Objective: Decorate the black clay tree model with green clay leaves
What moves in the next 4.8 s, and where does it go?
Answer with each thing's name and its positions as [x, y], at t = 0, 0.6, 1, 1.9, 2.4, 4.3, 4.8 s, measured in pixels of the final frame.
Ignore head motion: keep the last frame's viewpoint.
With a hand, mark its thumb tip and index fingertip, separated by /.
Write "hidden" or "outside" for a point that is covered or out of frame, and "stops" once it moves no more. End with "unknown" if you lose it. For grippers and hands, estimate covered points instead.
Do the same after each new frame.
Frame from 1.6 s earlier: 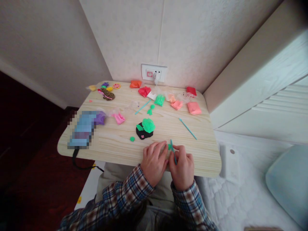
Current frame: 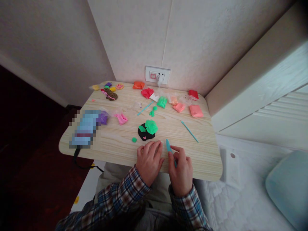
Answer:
teal plastic clay knife: [171, 151] [167, 153] [165, 153] [163, 152] [165, 153] hidden hidden
left hand: [163, 156]/[163, 144] [159, 157]/[160, 143] [158, 157]/[159, 143] [156, 157]/[157, 146] [156, 158]/[157, 146] [159, 166]/[159, 154] [158, 154]/[159, 149]
right hand: [169, 153]/[169, 149] [165, 153]/[165, 151] [164, 154]/[163, 150] stops

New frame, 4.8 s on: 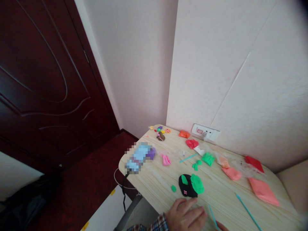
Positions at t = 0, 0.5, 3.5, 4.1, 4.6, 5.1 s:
left hand: [203, 223]/[205, 215] outside/[209, 213] outside/[207, 211] outside/[210, 214] outside/[210, 214] outside/[210, 214]

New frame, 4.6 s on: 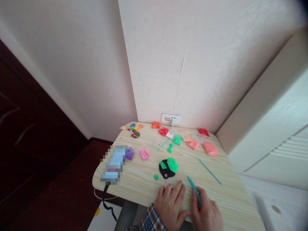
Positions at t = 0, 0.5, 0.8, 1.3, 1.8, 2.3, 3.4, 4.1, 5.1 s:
teal plastic clay knife: [195, 191] [196, 188] [197, 188] [199, 188] [201, 187] [203, 190] [199, 190] [204, 189] [202, 198]
small green clay leaf: hidden [186, 187] [187, 186] [181, 187] [182, 187] [184, 189] [187, 191] [187, 191] [188, 202]
left hand: [192, 212]/[186, 184] [193, 211]/[187, 184] [193, 210]/[186, 183] [184, 189]/[182, 190] [185, 186]/[182, 191] [186, 189]/[186, 187] [188, 194]/[186, 196] [191, 193]/[187, 195] [195, 207]/[189, 205]
right hand: [192, 193]/[194, 188] [194, 191]/[194, 189] [194, 190]/[194, 188] [197, 189]/[195, 187] [199, 188]/[196, 185] [199, 190]/[197, 185] [189, 191]/[188, 193] [190, 191]/[193, 198] [194, 200]/[192, 203]

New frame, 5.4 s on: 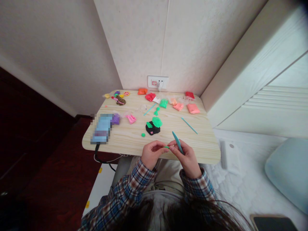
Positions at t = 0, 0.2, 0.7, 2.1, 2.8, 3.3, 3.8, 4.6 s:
teal plastic clay knife: [178, 143] [177, 144] [172, 134] [178, 136] stops
small green clay leaf: [167, 147] [167, 147] [166, 140] stops
left hand: [171, 149]/[166, 148] [171, 149]/[164, 147] [168, 153]/[164, 155] [149, 127]/[149, 124] stops
right hand: [169, 146]/[169, 148] [169, 146]/[169, 149] [168, 136]/[167, 139] [178, 136]/[175, 136] stops

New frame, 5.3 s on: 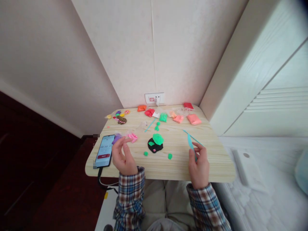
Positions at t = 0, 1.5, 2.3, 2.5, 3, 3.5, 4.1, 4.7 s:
teal plastic clay knife: [192, 148] [177, 155] [179, 164] [178, 164] [179, 165] [181, 164] [183, 160] [190, 152]
left hand: [124, 145]/[122, 139] [173, 166]/[174, 159] [170, 163]/[171, 158] [169, 162]/[170, 157] [172, 163]/[170, 155] [172, 165]/[170, 155] stops
right hand: [193, 148]/[193, 143] [176, 155]/[174, 151] [178, 166]/[176, 160] [178, 166]/[176, 160] [178, 167]/[176, 161] [180, 166]/[179, 158] [181, 162]/[181, 156] [186, 156]/[183, 153]

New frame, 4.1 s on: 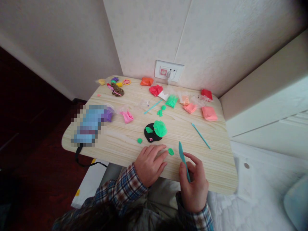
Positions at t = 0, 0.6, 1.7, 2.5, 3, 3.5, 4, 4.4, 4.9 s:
teal plastic clay knife: [185, 162] [197, 157] [200, 153] [199, 158] [203, 143] [193, 148] [195, 148] [192, 147] [197, 148]
left hand: [167, 162]/[169, 152] [167, 162]/[170, 153] [167, 163]/[171, 155] [169, 167]/[175, 158] stops
right hand: [182, 164]/[183, 156] [191, 159]/[187, 154] [205, 153]/[198, 153] [200, 145]/[202, 139] [194, 145]/[190, 145] [190, 148]/[187, 147] [187, 148]/[187, 150] [186, 148]/[185, 149] [190, 148]/[189, 151]

